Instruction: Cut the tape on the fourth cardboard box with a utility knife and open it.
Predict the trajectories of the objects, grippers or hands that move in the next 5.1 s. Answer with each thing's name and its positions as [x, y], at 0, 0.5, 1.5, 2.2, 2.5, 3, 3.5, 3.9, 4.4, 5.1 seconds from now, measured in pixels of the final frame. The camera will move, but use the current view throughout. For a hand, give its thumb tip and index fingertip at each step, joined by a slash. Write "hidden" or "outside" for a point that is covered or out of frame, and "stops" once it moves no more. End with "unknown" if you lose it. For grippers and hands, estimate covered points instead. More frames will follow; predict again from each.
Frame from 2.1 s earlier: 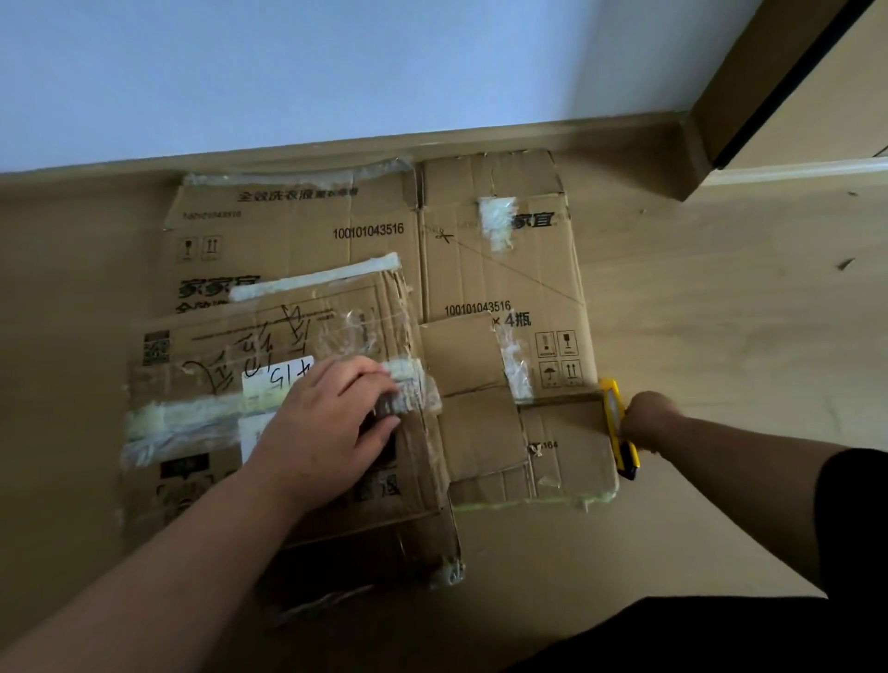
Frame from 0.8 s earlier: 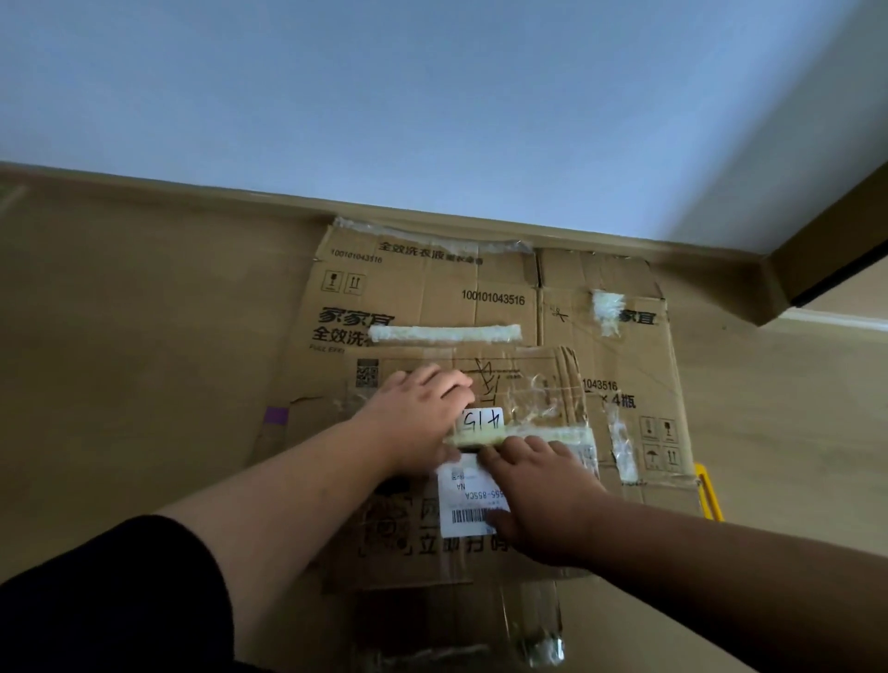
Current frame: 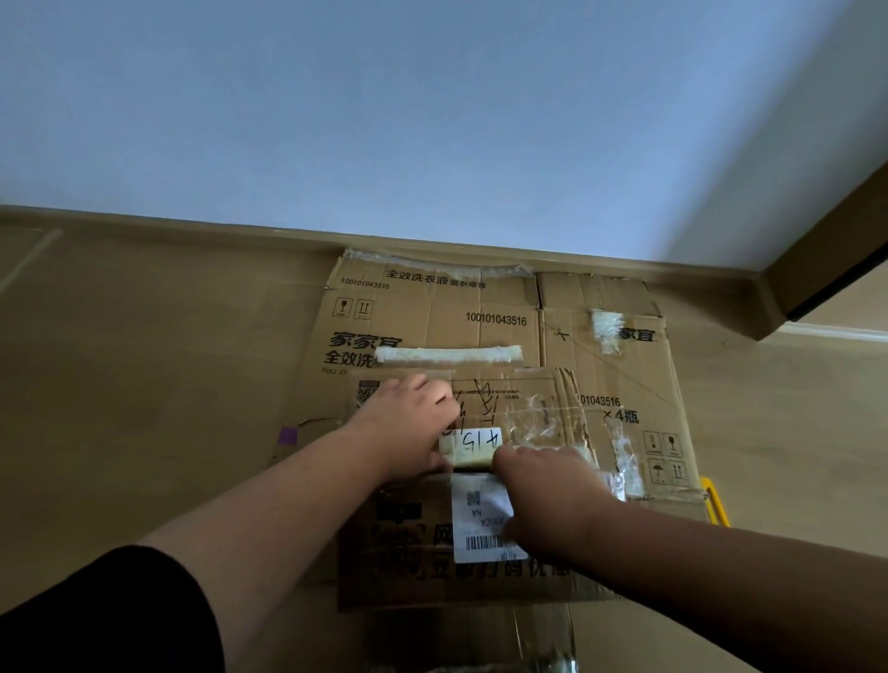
small SF Express cardboard box: [469, 488] [470, 478] [505, 374] [503, 335] [502, 342] [497, 405] [495, 409] [511, 397] [500, 464] [509, 475]
left hand: [459, 461]/[461, 413] [426, 405]/[435, 384] [365, 328]/[356, 327] [350, 324]/[346, 325] [358, 335]/[354, 334] [316, 406]/[294, 358] [475, 430]/[454, 378] [478, 418]/[435, 422] [431, 542]/[382, 420] [456, 460]/[428, 461]
right hand: [501, 512]/[496, 468] [509, 509]/[509, 476] [659, 377]/[656, 330] [658, 350]/[638, 312] [653, 334]/[635, 297] [660, 415]/[690, 345] [558, 380]/[555, 313] [577, 293]/[588, 276] [571, 317]/[568, 305] [570, 448]/[592, 382]

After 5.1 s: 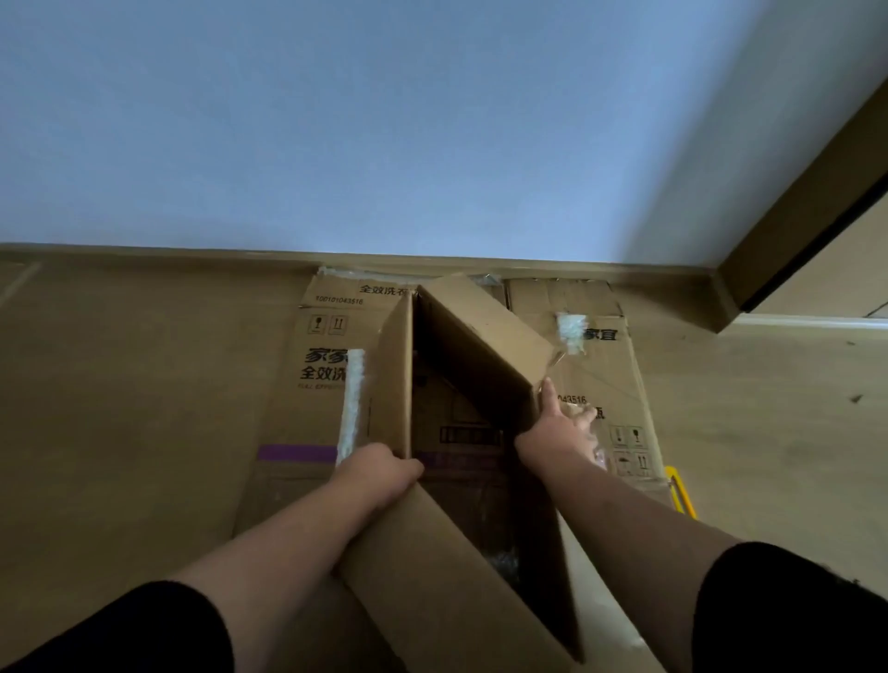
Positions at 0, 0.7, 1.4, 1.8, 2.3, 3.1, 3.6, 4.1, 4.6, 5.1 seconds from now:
small SF Express cardboard box: [472, 472] [450, 453] [458, 455] [485, 427] [502, 424] [491, 468] [500, 454] [497, 461] [471, 409] [461, 339]
left hand: [419, 460]/[395, 464] [447, 402]/[449, 449] [457, 378]/[432, 409] [426, 362]/[407, 384] [358, 355]/[331, 337] [371, 418]/[389, 396] [332, 395]/[333, 396] [310, 400]/[310, 415] [300, 348]/[305, 343] [305, 369]/[311, 344]
right hand: [529, 443]/[548, 379] [435, 461]/[440, 454] [480, 526]/[476, 482] [534, 462]/[508, 421] [580, 444]/[606, 392] [615, 480]/[621, 488] [697, 477]/[682, 472] [715, 443]/[691, 468] [690, 373]/[668, 375] [654, 368]/[646, 354]

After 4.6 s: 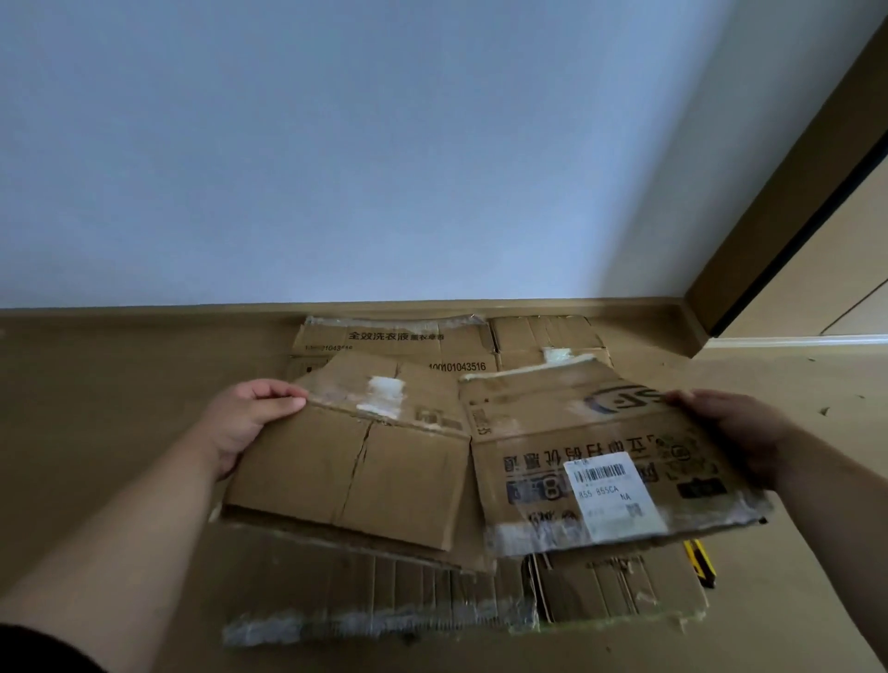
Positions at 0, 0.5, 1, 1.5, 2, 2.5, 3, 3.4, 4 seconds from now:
small SF Express cardboard box: [475, 451] [458, 381] [458, 482] [458, 438] stops
yellow utility knife: [699, 561] [699, 561] [699, 561] [699, 561] [699, 561] [699, 561] [761, 472] [804, 439] [487, 428]
left hand: [304, 403]/[308, 398] [306, 423]/[311, 398] [315, 535]/[326, 512] [329, 480]/[334, 455] [385, 517]/[371, 472] [422, 507]/[397, 463] [496, 546]/[478, 489] [476, 544]/[463, 489] [387, 551]/[382, 503]
right hand: [679, 401]/[659, 404] [645, 398]/[635, 385] [617, 498]/[618, 496] [603, 456]/[617, 431] [558, 506]/[554, 473] [680, 527]/[687, 511] [701, 570]/[718, 576] [689, 521]/[704, 525] [519, 464]/[525, 471]

